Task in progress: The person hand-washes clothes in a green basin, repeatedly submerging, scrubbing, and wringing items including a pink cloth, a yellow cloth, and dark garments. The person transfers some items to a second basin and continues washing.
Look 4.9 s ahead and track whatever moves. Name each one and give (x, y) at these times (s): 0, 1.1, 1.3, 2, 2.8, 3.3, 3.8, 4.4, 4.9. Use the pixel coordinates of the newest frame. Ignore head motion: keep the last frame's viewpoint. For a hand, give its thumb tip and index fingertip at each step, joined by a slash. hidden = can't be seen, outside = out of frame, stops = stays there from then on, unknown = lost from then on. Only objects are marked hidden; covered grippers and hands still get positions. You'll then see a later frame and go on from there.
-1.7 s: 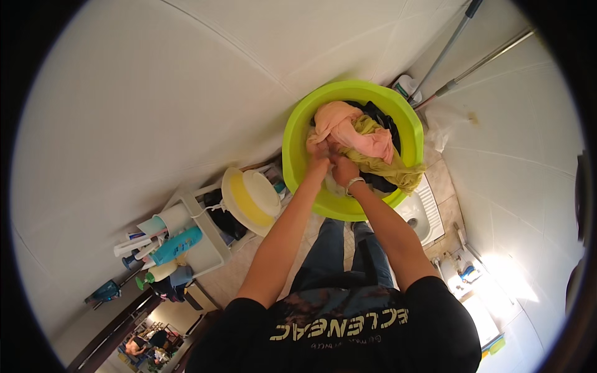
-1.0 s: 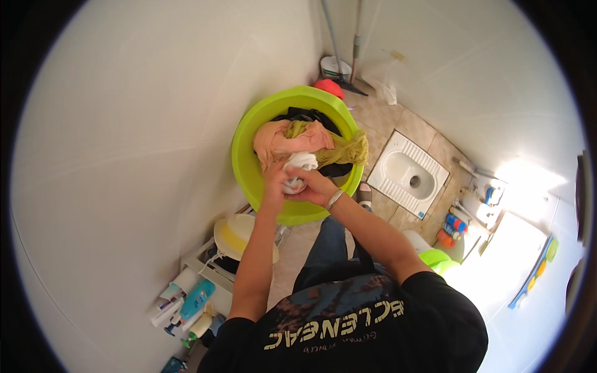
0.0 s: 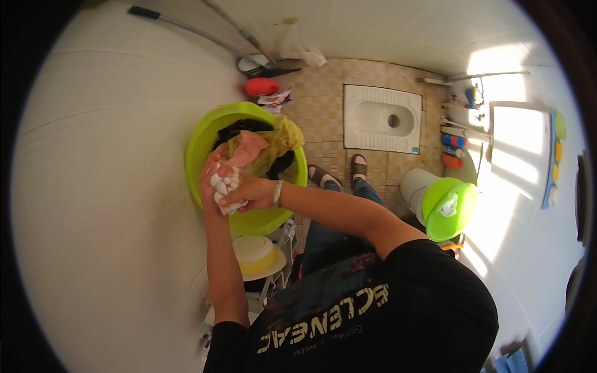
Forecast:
white cloth: (227, 189) (309, 153) (424, 162) hidden hidden hidden hidden hidden hidden
pink cloth: (241, 151) (237, 155) (237, 154) (199, 194) (119, 244) (265, 149) (275, 143) (240, 165) (144, 178)
left hand: (215, 170)/(217, 163) (239, 159)/(231, 161) (236, 169)/(225, 159) (166, 222)/(164, 218) (101, 364)/(86, 352) (205, 175)/(206, 170) (267, 176)/(262, 178) (207, 199)/(188, 186) (154, 258)/(129, 242)
right hand: (222, 205)/(219, 195) (308, 181)/(302, 165) (410, 168)/(410, 167) (416, 146)/(418, 137) (232, 200)/(226, 196) (280, 130)/(279, 117) (281, 141)/(272, 128) (205, 175)/(195, 164) (79, 239)/(68, 222)

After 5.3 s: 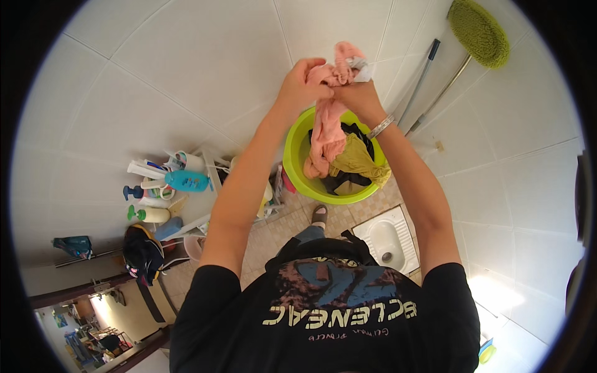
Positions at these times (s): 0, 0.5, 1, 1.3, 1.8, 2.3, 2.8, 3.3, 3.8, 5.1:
pink cloth: (331, 112) (333, 50) (329, 139) (324, 170) (318, 171) (318, 140) (334, 136) (339, 154) (328, 152) (398, 250)
left hand: (333, 91)/(321, 62) (333, 124)/(332, 121) (326, 121)/(324, 114) (322, 169)/(322, 151) (315, 172)/(317, 151) (330, 164)/(329, 145) (331, 133)/(333, 126) (311, 146)/(316, 148) (319, 122)/(334, 121) (346, 160)/(348, 142)
right hand: (323, 85)/(332, 65) (358, 5)/outside (340, 168)/(347, 152) (321, 183)/(326, 161) (312, 181)/(318, 170) (318, 144)/(319, 132) (354, 156)/(347, 158) (348, 155)/(334, 148) (340, 156)/(327, 155) (396, 266)/(394, 254)

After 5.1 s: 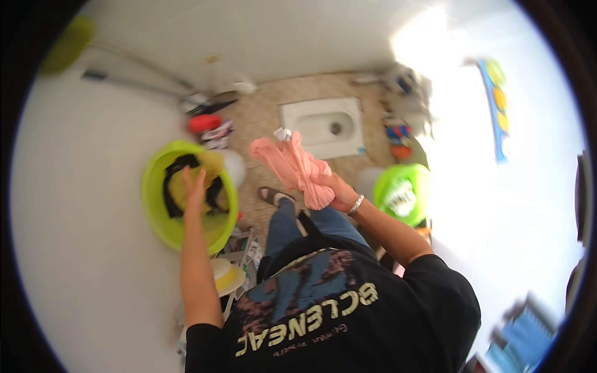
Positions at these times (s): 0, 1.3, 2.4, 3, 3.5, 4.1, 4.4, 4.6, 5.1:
yellow cloth: (191, 182) (124, 254) (216, 198) (191, 191) (197, 198) (185, 216) (189, 216) (193, 212) (204, 204)
left hand: (199, 181)/(185, 171) (99, 295)/(91, 282) (226, 201)/(210, 195) (181, 215)/(174, 212) (173, 216)/(167, 205) (150, 241)/(152, 215) (162, 215)/(165, 214) (173, 203)/(170, 208) (190, 197)/(184, 204)
right hand: (313, 180)/(302, 172) (176, 224)/(160, 215) (213, 197)/(209, 194) (182, 182)/(188, 172) (190, 186)/(183, 197) (185, 191)/(170, 216) (176, 218)/(179, 222) (177, 229)/(180, 224) (197, 227)/(199, 216)

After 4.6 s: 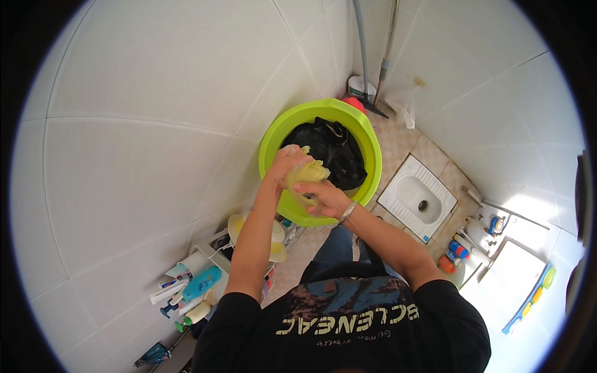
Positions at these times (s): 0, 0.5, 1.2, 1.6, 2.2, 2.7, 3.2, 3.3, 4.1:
yellow cloth: (308, 177) (314, 177) (437, 252) (423, 294) hidden hidden hidden hidden hidden
black garment with tan patch: (333, 149) (333, 149) (310, 148) (310, 147) (325, 160) (308, 171) (307, 153) (318, 154) (308, 162)
left hand: (309, 157)/(300, 159) (316, 163)/(306, 163) (310, 164)/(298, 159) (325, 168)/(314, 167) (301, 173)/(301, 176) (275, 192)/(280, 192) (259, 174)/(259, 171) (287, 179)/(287, 178) (339, 180)/(302, 184)
right hand: (298, 185)/(297, 180) (301, 193)/(307, 184) (442, 254)/(435, 252) (432, 293)/(430, 293) (377, 187)/(379, 176) (338, 185)/(330, 162) (337, 122)/(328, 114) (337, 121)/(327, 106) (307, 129)/(300, 126)

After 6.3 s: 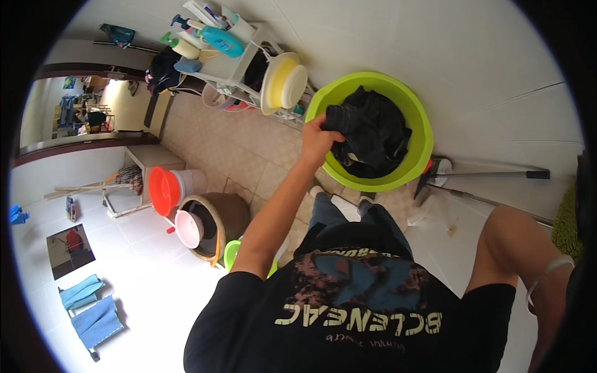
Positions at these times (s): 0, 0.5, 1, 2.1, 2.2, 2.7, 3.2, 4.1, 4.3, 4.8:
black garment with tan patch: (364, 129) (363, 79) (347, 77) (365, 138) (365, 139) (365, 131) (368, 119) (386, 128) (388, 133) (363, 130)
left hand: (339, 139)/(339, 121) (358, 60)/(357, 29) (290, 89)/(288, 60) (362, 162)/(358, 134) (362, 163)/(359, 137) (359, 153)/(358, 122) (361, 112)/(347, 96) (360, 145)/(376, 124) (364, 144)/(383, 126) (339, 103)/(359, 96)

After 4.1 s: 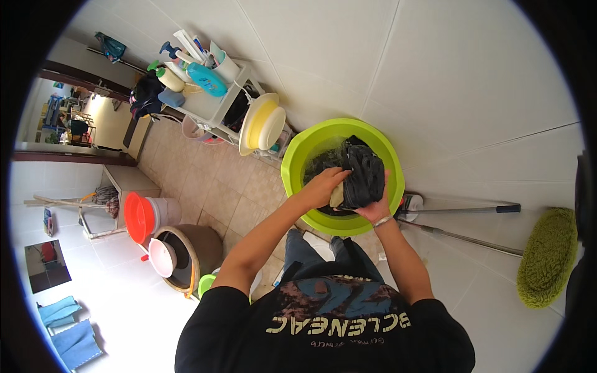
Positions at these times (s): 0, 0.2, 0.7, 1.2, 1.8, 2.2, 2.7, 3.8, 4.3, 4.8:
black garment with tan patch: (359, 175) (361, 181) (337, 179) (337, 182) (342, 185) (345, 185) (355, 199) (340, 183) (332, 192) (338, 181)
left hand: (334, 191)/(350, 171) (338, 191)/(357, 173) (315, 152)/(335, 143) (342, 150)/(343, 146) (338, 194)/(359, 164) (343, 180)/(341, 170) (342, 211)/(378, 186) (349, 159)/(354, 161) (352, 167)/(346, 172) (348, 158)/(346, 164)
right hand: (383, 172)/(359, 165) (364, 179)/(350, 168) (361, 183)/(346, 170) (342, 183)/(333, 180) (337, 195)/(339, 174) (372, 169)/(356, 158) (374, 177)/(358, 169) (342, 193)/(346, 184) (337, 199)/(338, 190) (336, 188)/(336, 178)

